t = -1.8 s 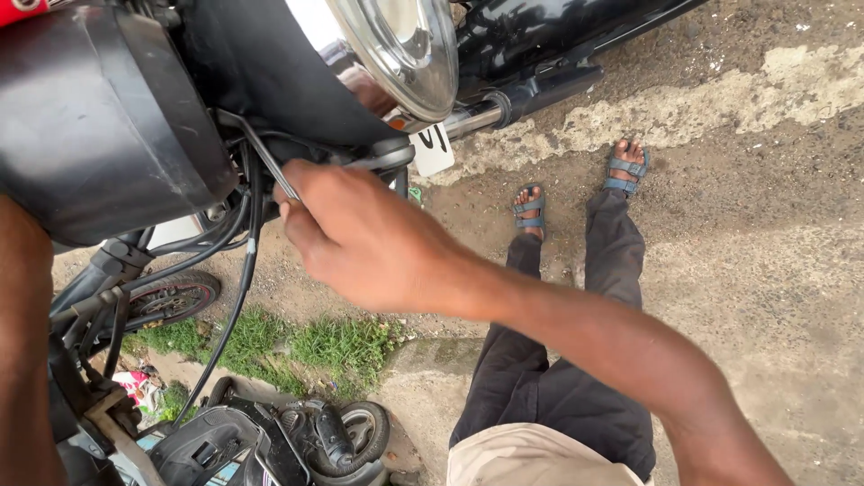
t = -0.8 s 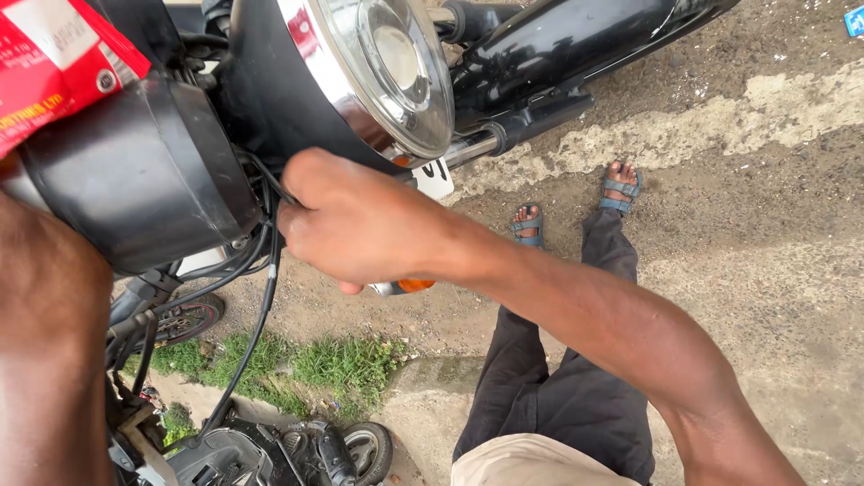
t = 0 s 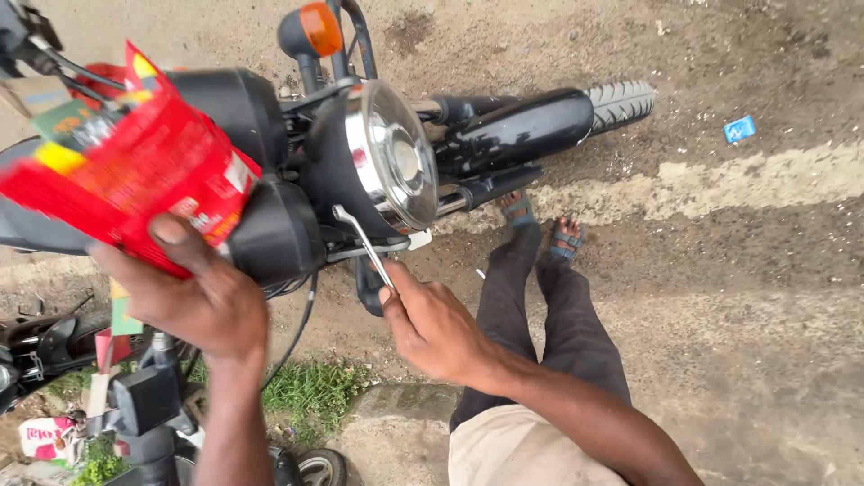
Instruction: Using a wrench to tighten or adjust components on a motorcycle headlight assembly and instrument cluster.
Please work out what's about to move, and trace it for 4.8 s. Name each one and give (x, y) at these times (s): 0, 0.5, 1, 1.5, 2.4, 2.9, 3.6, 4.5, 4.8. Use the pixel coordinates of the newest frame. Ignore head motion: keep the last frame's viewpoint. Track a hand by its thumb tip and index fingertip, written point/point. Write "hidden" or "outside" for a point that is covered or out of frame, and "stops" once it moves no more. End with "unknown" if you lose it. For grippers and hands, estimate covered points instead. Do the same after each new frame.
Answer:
silver ring wrench: (374, 257) (392, 226) (379, 218) (402, 192) (404, 266) (387, 177) (396, 214) (418, 195) (427, 269)
red polish packet: (142, 169) (266, 240) (270, 264) (288, 250) (292, 240) (296, 241) (292, 237) (305, 244) (304, 248)
left hand: (166, 230)/(128, 209) (275, 270)/(260, 274) (275, 289)/(278, 292) (290, 273)/(284, 272) (290, 263)/(291, 261) (295, 266)/(285, 259) (292, 261)/(272, 253) (306, 271)/(288, 262) (307, 272)/(287, 267)
right hand: (387, 298)/(374, 261) (408, 270)/(412, 256) (391, 248)/(401, 245) (393, 201)/(418, 207) (418, 293)/(411, 286) (396, 162)/(407, 177) (395, 234)/(422, 237) (416, 186)/(441, 201) (433, 281)/(434, 287)

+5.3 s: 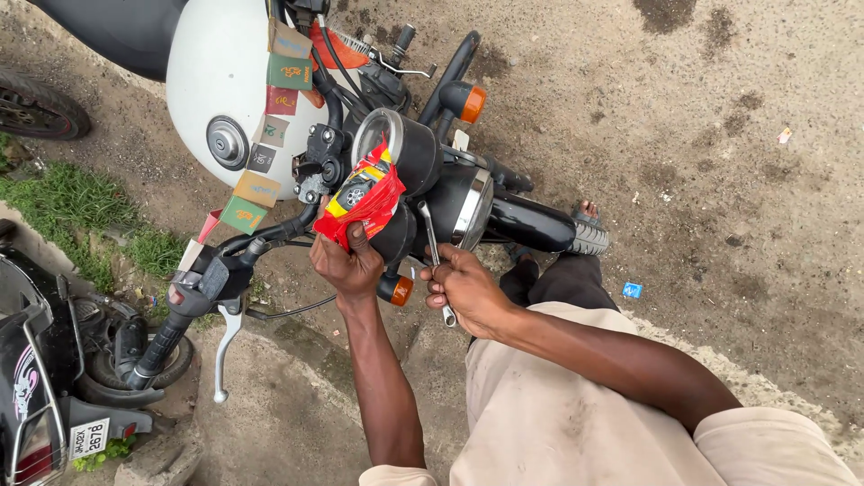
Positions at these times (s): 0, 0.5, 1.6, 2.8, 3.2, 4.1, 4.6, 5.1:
silver ring wrench: (435, 257) (427, 253) (450, 232) (427, 251) (477, 179) (468, 206) (481, 204) (432, 254)
right hand: (432, 272)/(422, 252) (427, 266)/(421, 260) (443, 233)/(434, 245) (425, 253)/(423, 253) (456, 192)/(454, 210) (454, 207)/(454, 220) (462, 195)/(453, 215) (424, 247)/(420, 256)

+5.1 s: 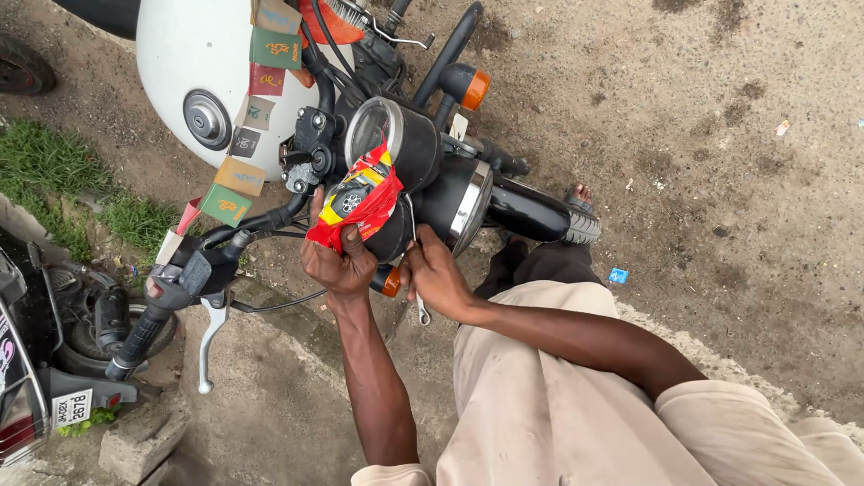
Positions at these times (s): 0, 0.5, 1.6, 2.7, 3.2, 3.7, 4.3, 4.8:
silver ring wrench: (416, 250) (475, 165) (474, 173) (472, 184) (414, 248) (475, 175) (434, 272) (452, 256)
red polish packet: (356, 200) (362, 195) (360, 194) (358, 198) (358, 201) (363, 192) (374, 177) (379, 171)
left hand: (352, 222)/(333, 200) (356, 216)/(335, 197) (357, 220)/(340, 196) (355, 220)/(336, 199) (354, 223)/(331, 202) (359, 217)/(340, 198) (359, 207)/(348, 203) (363, 206)/(350, 202)
right hand: (407, 243)/(403, 252) (449, 176)/(444, 196) (446, 182)/(442, 203) (450, 193)/(446, 212) (407, 248)/(405, 247) (451, 182)/(448, 201) (419, 231)/(414, 236) (430, 218)/(424, 219)

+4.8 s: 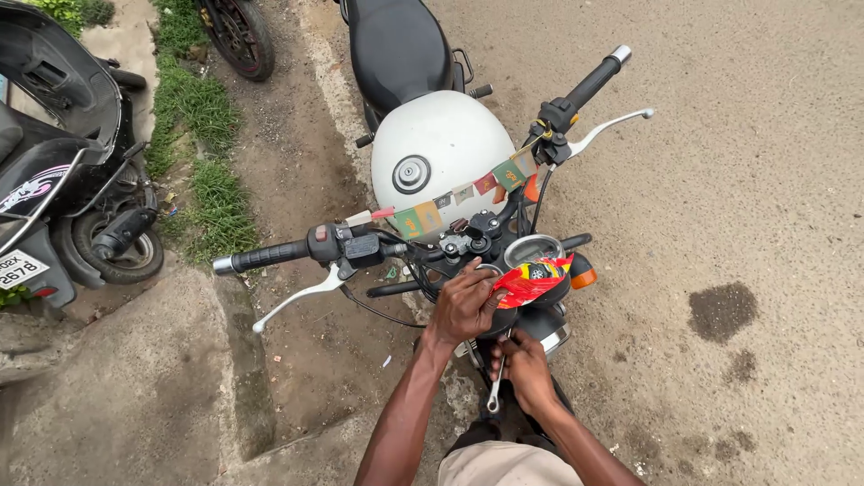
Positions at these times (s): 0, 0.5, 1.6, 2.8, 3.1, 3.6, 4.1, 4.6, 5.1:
silver ring wrench: (499, 374) (545, 349) (505, 348) (521, 348) (520, 343) (524, 348) (525, 343) (520, 353) (526, 342)
red polish packet: (533, 281) (542, 271) (540, 260) (536, 257) (537, 255) (546, 260) (542, 259) (549, 255) (553, 256)
left hand: (504, 291)/(495, 283) (511, 286)/(504, 275) (519, 269)/(505, 263) (516, 268)/(506, 267) (518, 267)/(506, 265) (522, 267)/(510, 267) (520, 267)/(513, 266) (529, 257)/(516, 256) (530, 256)/(519, 256)
right hand: (505, 336)/(499, 334) (528, 330)/(519, 335) (501, 326)/(495, 332) (518, 327)/(508, 334) (512, 324)/(504, 331) (518, 320)/(513, 324) stops

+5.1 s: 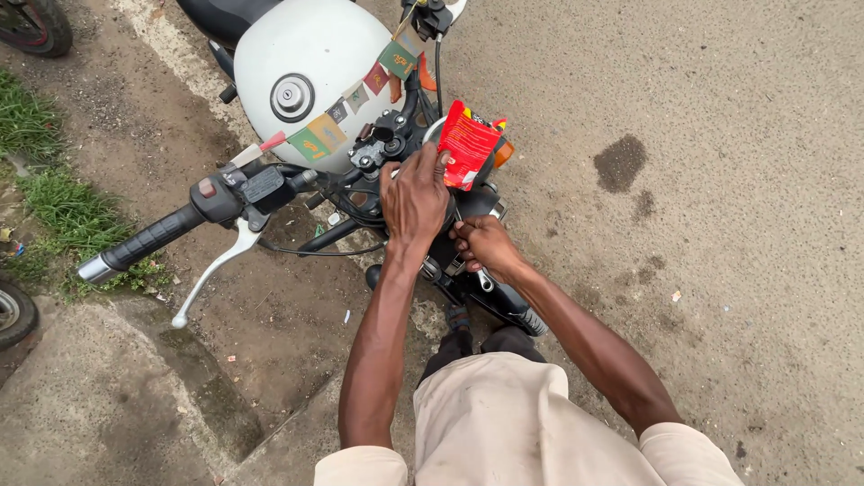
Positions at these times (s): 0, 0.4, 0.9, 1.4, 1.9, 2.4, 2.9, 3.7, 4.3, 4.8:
silver ring wrench: (470, 247) (469, 240) (446, 224) (422, 219) (432, 202) (430, 204) (456, 215) (481, 156) (478, 152) (479, 185)
red polish packet: (468, 144) (472, 146) (466, 144) (466, 91) (459, 96) (454, 95) (451, 63) (432, 85) (473, 79) (502, 75)
left hand: (446, 152)/(434, 159) (450, 151)/(436, 162) (453, 149)/(434, 163) (461, 102)/(444, 102) (454, 112)/(429, 132) (449, 116)/(423, 130) (449, 82)/(425, 91) (427, 87)/(421, 87) (468, 75)/(457, 69) (494, 72)/(475, 86)
right hand: (456, 223)/(453, 239) (456, 223)/(455, 237) (443, 226)/(435, 237) (414, 222)/(411, 224) (424, 214)/(431, 210) (415, 226)/(427, 217) (458, 243)/(456, 215) (489, 172)/(494, 180) (486, 162)/(486, 166) (479, 187)/(472, 180)

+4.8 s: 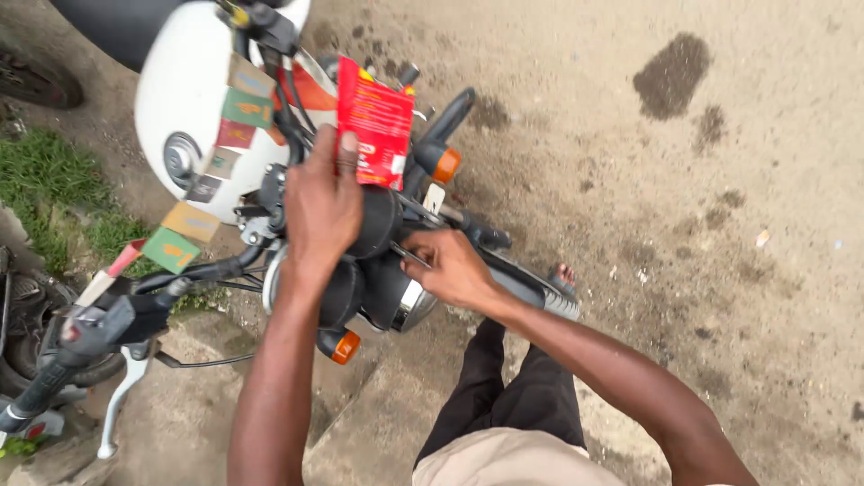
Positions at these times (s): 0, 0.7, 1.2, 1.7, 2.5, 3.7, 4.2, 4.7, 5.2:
silver ring wrench: (412, 258) (415, 239) (430, 236) (445, 207) (384, 190) (587, 245) (583, 281) (531, 300) (369, 269)
red polish packet: (375, 124) (372, 115) (372, 126) (386, 119) (346, 108) hidden hidden hidden (262, 146)
motorcycle steering assembly with headlight: (398, 286) (398, 286) (398, 286) (398, 286) (398, 286) hidden hidden hidden (362, 258)
left hand: (352, 134)/(344, 152) (357, 135)/(351, 124) (358, 139)/(354, 143) (366, 129)/(365, 136) (333, 124)/(330, 120) unknown
right hand: (408, 266)/(404, 250) (420, 251)/(426, 244) (433, 248)/(435, 238) (434, 224)/(430, 205) (395, 180)/(403, 167) (587, 255)/(585, 262) (572, 297)/(565, 307) (539, 323)/(533, 317) (390, 317)/(380, 284)

